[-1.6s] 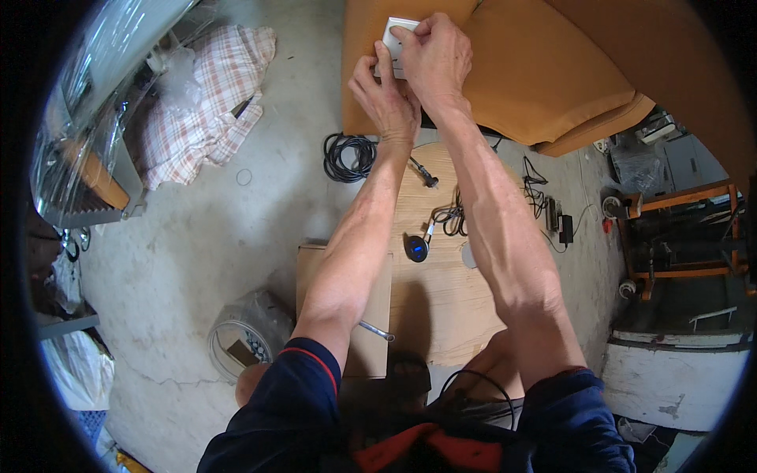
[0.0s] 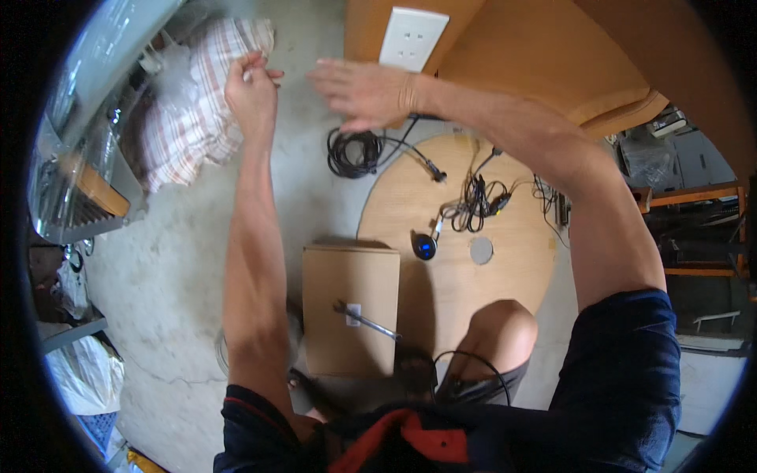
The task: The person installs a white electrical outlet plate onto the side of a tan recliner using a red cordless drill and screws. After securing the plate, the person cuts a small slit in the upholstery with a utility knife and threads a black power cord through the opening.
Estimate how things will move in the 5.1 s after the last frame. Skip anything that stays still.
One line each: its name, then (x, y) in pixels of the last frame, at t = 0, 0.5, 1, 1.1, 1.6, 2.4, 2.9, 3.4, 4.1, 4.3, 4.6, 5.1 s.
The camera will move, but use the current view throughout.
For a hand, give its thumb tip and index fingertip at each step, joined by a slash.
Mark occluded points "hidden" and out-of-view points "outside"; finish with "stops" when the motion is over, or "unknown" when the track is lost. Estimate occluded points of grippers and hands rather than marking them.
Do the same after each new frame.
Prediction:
round black switch with cord: (425, 246) (425, 246) (436, 249) (420, 267) (438, 291) (457, 301) (456, 303) (453, 296) (447, 292) (451, 291) (447, 295) (453, 289)
black cable with inline connector: (488, 160) (488, 160) (488, 160) (488, 160) (488, 160) (480, 207) (494, 194) (487, 195) (476, 201) (481, 201) (482, 208) (519, 185)
left hand: (260, 69)/(264, 54) (225, 50)/(226, 38) (372, 154)/(375, 147) (417, 198)/(418, 179) (448, 280)/(452, 269) (447, 275)/(452, 245) (462, 245)/(457, 221) (460, 255)/(448, 260) (461, 251)/(449, 247) (465, 252)/(457, 248) (466, 247)/(464, 246) (463, 266)/(461, 271)
right hand: (355, 134)/(332, 114) (312, 111)/(307, 91) (424, 258)/(429, 233) (418, 278)/(423, 256) (487, 200)/(496, 201) (470, 250)/(468, 253) (475, 220)/(475, 228) (462, 223)/(471, 227) (460, 229)/(463, 239) (469, 230)/(473, 236) (473, 224)/(473, 235) (555, 212)/(553, 217)

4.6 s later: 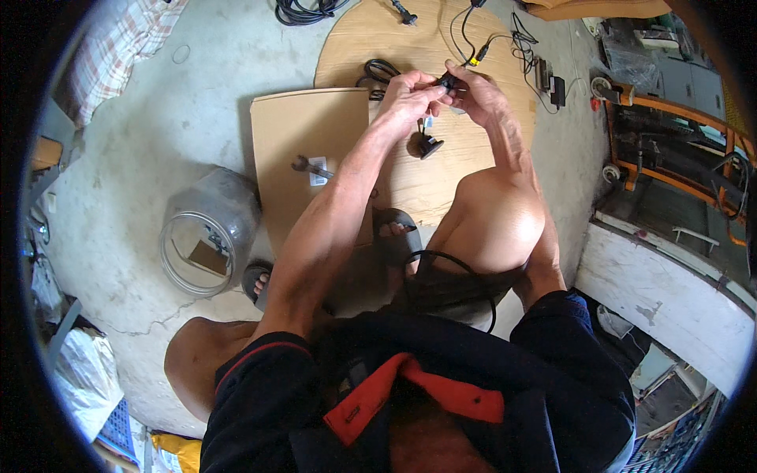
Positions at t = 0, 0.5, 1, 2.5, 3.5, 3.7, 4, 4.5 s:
round black switch with cord: (426, 142) (431, 137) (405, 143) hidden (733, 146) hidden hidden hidden
black cable with inline connector: (465, 33) (502, 27) (452, 1) hidden hidden hidden hidden hidden
left hand: (443, 85)/(441, 86) (441, 110)/(438, 116) (468, 114)/(469, 103) unknown
right hand: (450, 62)/(450, 75) (540, 66)/(537, 71) (425, 121)/(429, 118) unknown

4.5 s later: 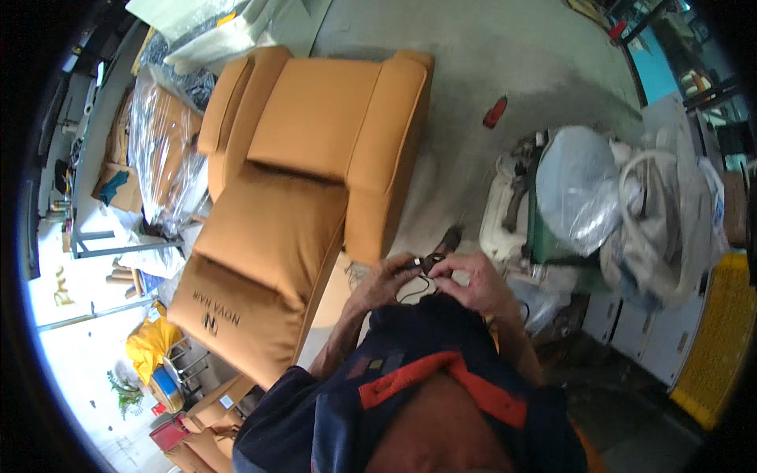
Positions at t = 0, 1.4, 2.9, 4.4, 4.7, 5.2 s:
round black switch with cord: (426, 265) (275, 32) (299, 105) stops
yellow utility knife: hidden hidden outside (390, 95) (384, 104) (373, 104)
left hand: (419, 270)/(425, 264) outside (403, 88)/(400, 111) (415, 92)/(410, 104) (403, 84)/(391, 115) (399, 109)/(400, 119)
right hand: (440, 281)/(437, 276) outside outside/(238, 0) (388, 96)/(400, 90) (383, 103)/(395, 104) (372, 103)/(385, 98)

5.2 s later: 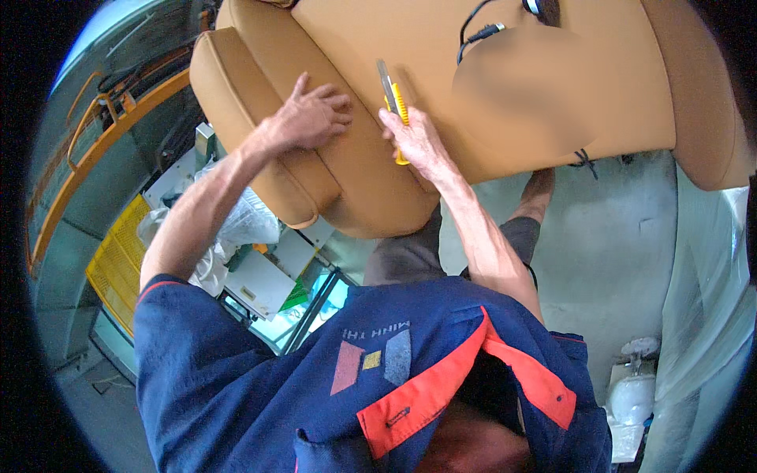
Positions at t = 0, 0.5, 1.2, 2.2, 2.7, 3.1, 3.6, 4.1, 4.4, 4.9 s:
yellow utility knife: (396, 111) (401, 148) (386, 148) (380, 146) (389, 147) (383, 145) (384, 147) (376, 146) (375, 144) (383, 145)
left hand: (340, 135)/(343, 120) (345, 115)/(339, 67) (332, 108)/(341, 74) (334, 103)/(332, 86) (334, 111)/(330, 71) (327, 105)/(333, 74) (335, 116)/(329, 71) (328, 113)/(332, 72) (328, 110)/(330, 76) (326, 105)/(332, 82)
right hand: (384, 113)/(390, 135) (397, 151)/(394, 129) (379, 147)/(376, 125) (375, 141)/(368, 115) (384, 144)/(377, 118) (376, 142)/(368, 113) (378, 143)/(366, 116) (374, 145)/(360, 121) (369, 144)/(360, 128) (371, 138)/(354, 129)

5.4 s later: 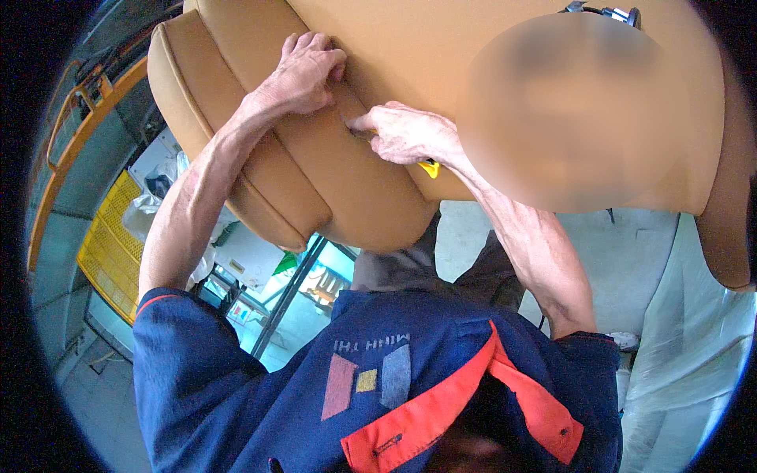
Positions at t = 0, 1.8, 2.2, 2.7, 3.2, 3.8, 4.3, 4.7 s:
yellow utility knife: (396, 144) (384, 175) (370, 176) (372, 167) (415, 148) (385, 135) (381, 125) (394, 122)
left hand: (324, 94)/(331, 73) (352, 103)/(357, 83) (344, 104)/(351, 81) (340, 101)/(347, 84) (337, 127)/(348, 79) (330, 116)/(345, 69) (323, 103)/(347, 67) (328, 101)/(355, 66)
right hand: (374, 148)/(364, 143) (374, 157)/(369, 156) (357, 157)/(366, 160) (360, 148)/(357, 151) (402, 148)/(385, 124) (395, 144)/(365, 135) (390, 139)/(352, 127) (388, 135)/(353, 124)

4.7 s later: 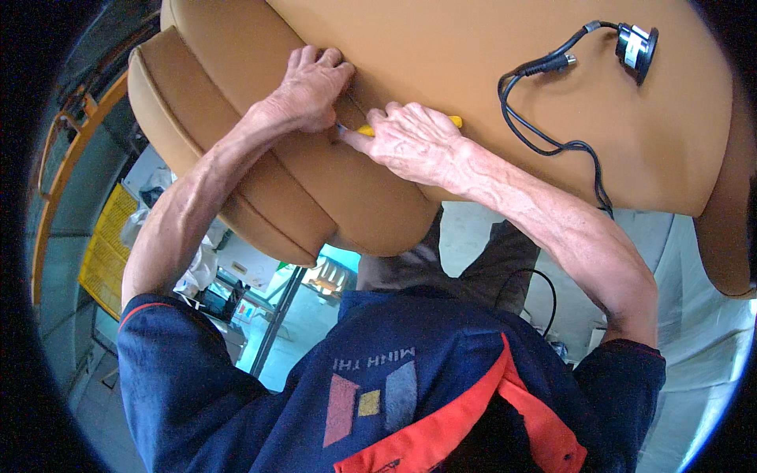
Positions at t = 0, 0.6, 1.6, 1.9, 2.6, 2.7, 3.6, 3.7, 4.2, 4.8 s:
yellow utility knife: (390, 129) hidden (416, 165) (407, 164) (393, 163) (395, 160) (372, 119) (385, 144) (375, 178) (402, 171)
left hand: (320, 109)/(345, 70) (330, 118)/(345, 65) (336, 137)/(331, 123) (324, 118)/(330, 84) (320, 114)/(317, 88) (317, 112)/(316, 88) (315, 102)/(326, 77) (319, 113)/(327, 76) (323, 127)/(328, 76) (339, 117)/(334, 73)
right hand: (385, 144)/(349, 133) (402, 156)/(384, 136) (407, 166)/(406, 150) (400, 163)/(396, 146) (374, 162)/(372, 153) (372, 155)/(372, 153) (340, 113)/(345, 126) (352, 140)/(365, 145) (359, 177)/(365, 173) (383, 189)/(378, 174)

